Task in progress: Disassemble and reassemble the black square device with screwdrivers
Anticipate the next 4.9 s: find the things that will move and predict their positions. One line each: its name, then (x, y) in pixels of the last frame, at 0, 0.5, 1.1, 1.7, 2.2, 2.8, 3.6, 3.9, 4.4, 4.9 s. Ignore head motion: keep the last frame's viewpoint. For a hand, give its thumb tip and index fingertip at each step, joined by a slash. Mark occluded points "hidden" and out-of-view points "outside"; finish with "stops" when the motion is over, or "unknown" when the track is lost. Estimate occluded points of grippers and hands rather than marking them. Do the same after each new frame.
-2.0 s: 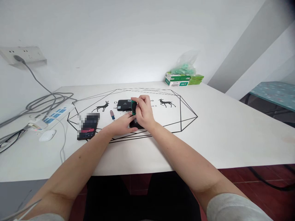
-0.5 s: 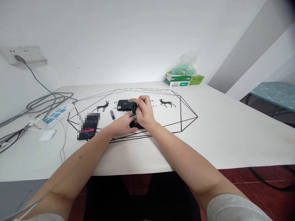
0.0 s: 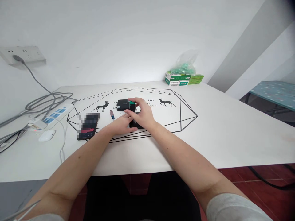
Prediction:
right hand: (126, 110)/(128, 101) (132, 108)/(131, 99) (132, 107)/(132, 99) (134, 105)/(136, 97) (132, 107)/(133, 100) (133, 106)/(134, 99) (135, 106)/(131, 99) (127, 110)/(128, 100) (128, 109)/(129, 100) (129, 108)/(128, 99)

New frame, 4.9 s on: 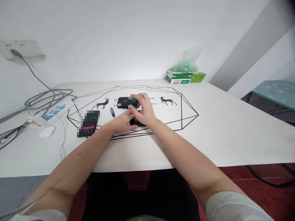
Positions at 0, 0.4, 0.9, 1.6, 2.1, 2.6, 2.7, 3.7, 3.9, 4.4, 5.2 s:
green and black screwdriver: (135, 104) (136, 106) (134, 103) (136, 102) (136, 103) (136, 103) (136, 104) (142, 101) (144, 99) (149, 97) (154, 106)
small red and blue screwdriver: (113, 114) (113, 114) (113, 114) (113, 114) (113, 114) (113, 114) (113, 114) (113, 114) (113, 114) (113, 114) (112, 121)
right hand: (130, 105)/(129, 96) (136, 103)/(131, 97) (131, 105)/(130, 95) (132, 103)/(134, 94) (131, 104)/(134, 99) (131, 104)/(135, 99) (131, 104)/(135, 98) (137, 98)/(143, 93) (140, 95)/(147, 91) (146, 93)/(153, 90) (154, 109)/(155, 105)

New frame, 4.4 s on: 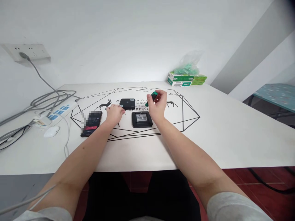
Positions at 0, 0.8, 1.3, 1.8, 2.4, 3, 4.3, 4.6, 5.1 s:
green and black screwdriver: (152, 99) (156, 107) (159, 112) stops
small red and blue screwdriver: (118, 123) (116, 122) (118, 106) (118, 105) (119, 104) (116, 108) (120, 109) (122, 110) (117, 123)
black square device cover: (142, 118) (142, 118) (138, 119) (134, 118) (134, 119) (134, 119) (136, 120) stops
black square device housing: (142, 126) (142, 126) (133, 124) (130, 123) (130, 124) (130, 124) stops
left hand: (124, 111)/(125, 114) (116, 111)/(114, 111) (114, 100)/(111, 100) (116, 99)/(110, 99) (123, 105)/(115, 93) (120, 108)/(109, 101) (127, 112)/(118, 102) (128, 114)/(121, 103) (118, 113)/(116, 108)
right hand: (149, 95)/(155, 92) (156, 110)/(157, 107) (134, 130)/(131, 114) (129, 129)/(128, 113) (129, 129)/(128, 113) (129, 129)/(128, 113) (136, 132)/(129, 116) (136, 133)/(128, 116) (132, 131)/(128, 115)

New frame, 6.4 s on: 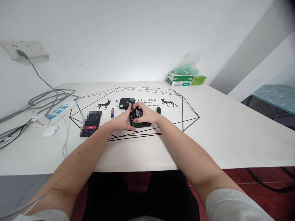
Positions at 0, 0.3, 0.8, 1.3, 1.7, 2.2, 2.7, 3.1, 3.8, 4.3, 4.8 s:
green and black screwdriver: (159, 111) (159, 111) (159, 111) (159, 111) (159, 111) (159, 111) (159, 111) (159, 111) (159, 111) (159, 111) (175, 114)
black square device cover: (137, 114) (142, 113) (136, 130) stops
black square device housing: (140, 124) (140, 121) (136, 117) (136, 117) (136, 117) (136, 117) (136, 117) (135, 115) stops
green circuit board: (141, 123) (141, 123) (141, 123) (141, 123) (138, 118) (137, 115) (140, 112) (154, 109) (152, 115) stops
left hand: (137, 130)/(131, 104) (136, 128)/(136, 114) (130, 121)/(132, 113) (133, 121)/(132, 113) (133, 120)/(132, 112) (133, 118)/(133, 110) (129, 112)/(134, 108) (130, 117)/(128, 115) (128, 121)/(127, 109) (128, 121)/(127, 108) (131, 137)/(132, 127)
right hand: (135, 121)/(133, 110) (138, 110)/(132, 105) (142, 132)/(142, 121) (143, 139)/(144, 129) (134, 116)/(131, 117) (132, 113)/(132, 113) (142, 108)/(145, 109) (157, 106)/(158, 103) (156, 110)/(156, 110) (158, 109)/(161, 107) (163, 109)/(163, 103)

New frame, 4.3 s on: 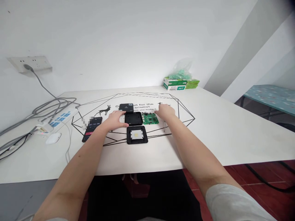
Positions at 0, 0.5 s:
green and black screwdriver: (164, 123) (163, 114)
left hand: (128, 125)/(127, 113) (131, 140)/(132, 131)

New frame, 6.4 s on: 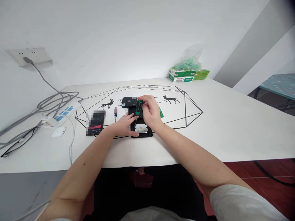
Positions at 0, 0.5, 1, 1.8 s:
green and black screwdriver: (139, 109) (140, 107) (139, 107) (144, 103)
left hand: (139, 135)/(137, 117) (138, 135)/(138, 116) (139, 136)/(138, 116) (129, 115)/(130, 117)
right hand: (144, 104)/(137, 99) (137, 106)/(139, 99) (138, 106)/(135, 97) (144, 100)/(147, 92)

